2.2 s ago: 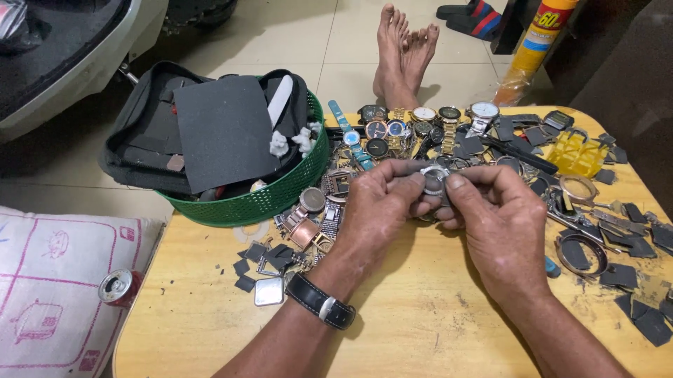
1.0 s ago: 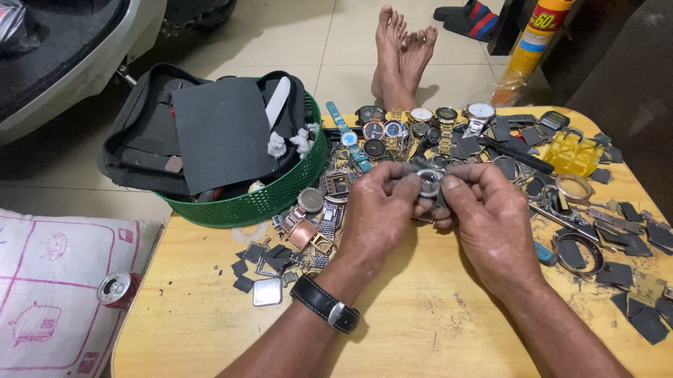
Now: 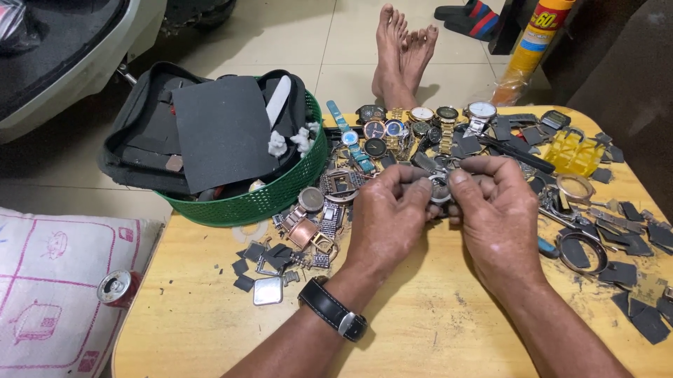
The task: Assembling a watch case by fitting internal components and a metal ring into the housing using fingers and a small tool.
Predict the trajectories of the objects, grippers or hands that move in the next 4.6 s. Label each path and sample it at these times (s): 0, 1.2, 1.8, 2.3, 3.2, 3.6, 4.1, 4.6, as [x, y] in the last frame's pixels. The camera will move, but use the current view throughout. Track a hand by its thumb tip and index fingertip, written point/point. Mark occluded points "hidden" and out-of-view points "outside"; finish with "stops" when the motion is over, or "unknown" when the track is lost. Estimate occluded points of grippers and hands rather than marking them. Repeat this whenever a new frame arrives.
round silver watch case: [439, 189] [433, 188] [441, 196] [446, 190] [436, 201] [438, 203] [439, 197] [442, 197]
left hand: [428, 189]/[432, 181] [423, 185]/[424, 177] [431, 190]/[439, 193] [436, 195]/[432, 181] [426, 195]/[420, 168] [429, 198]/[423, 168] [425, 192]/[431, 187] [430, 194]/[433, 196]
right hand: [455, 181]/[464, 163] [448, 193]/[464, 160] [453, 188]/[463, 168] [466, 184]/[475, 168] [455, 198]/[459, 174] [453, 198]/[458, 178] [456, 196]/[460, 172] [452, 190]/[460, 176]

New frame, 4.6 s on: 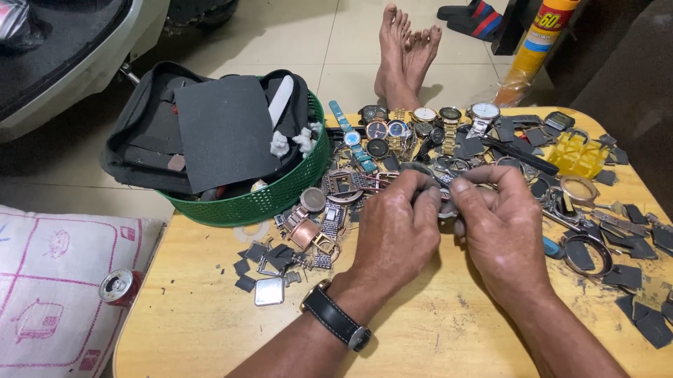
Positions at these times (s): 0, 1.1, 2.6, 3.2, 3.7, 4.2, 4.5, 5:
left hand: [433, 195]/[437, 198] [441, 195]/[437, 192] [441, 200]/[447, 206] [436, 201]/[433, 176] [441, 200]/[442, 205] [441, 201]/[451, 195] [432, 199]/[435, 190] [433, 194]/[431, 176]
right hand: [456, 192]/[464, 178] [462, 189]/[470, 174] [460, 185]/[466, 170] [460, 188]/[457, 176] [461, 183]/[468, 170] [459, 190]/[458, 177] [457, 198]/[451, 184] [461, 200]/[456, 177]

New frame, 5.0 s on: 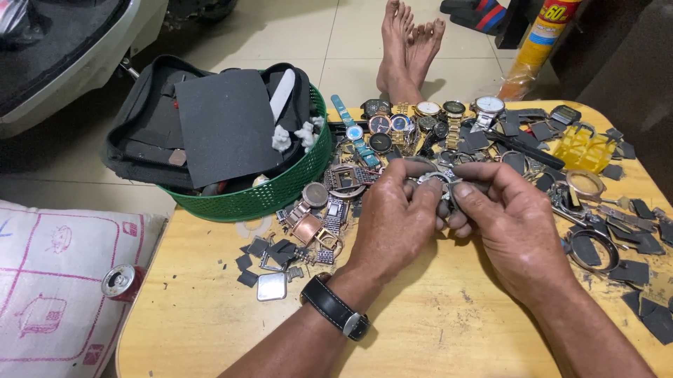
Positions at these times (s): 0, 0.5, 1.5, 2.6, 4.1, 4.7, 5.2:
round silver watch case: [437, 188] [441, 191] [446, 192] [450, 195] [456, 201] [450, 197] [458, 204]
left hand: [434, 188]/[432, 170] [434, 183]/[432, 179] [441, 189]/[444, 186] [443, 191]/[446, 198] [444, 194]/[445, 201] [438, 189]/[440, 198] [445, 196]/[447, 205]
right hand: [462, 194]/[457, 172] [456, 194]/[456, 171] [461, 187]/[455, 174] [462, 186]/[465, 167] [466, 181]/[469, 169] [461, 189]/[465, 168] [465, 181]/[463, 170]

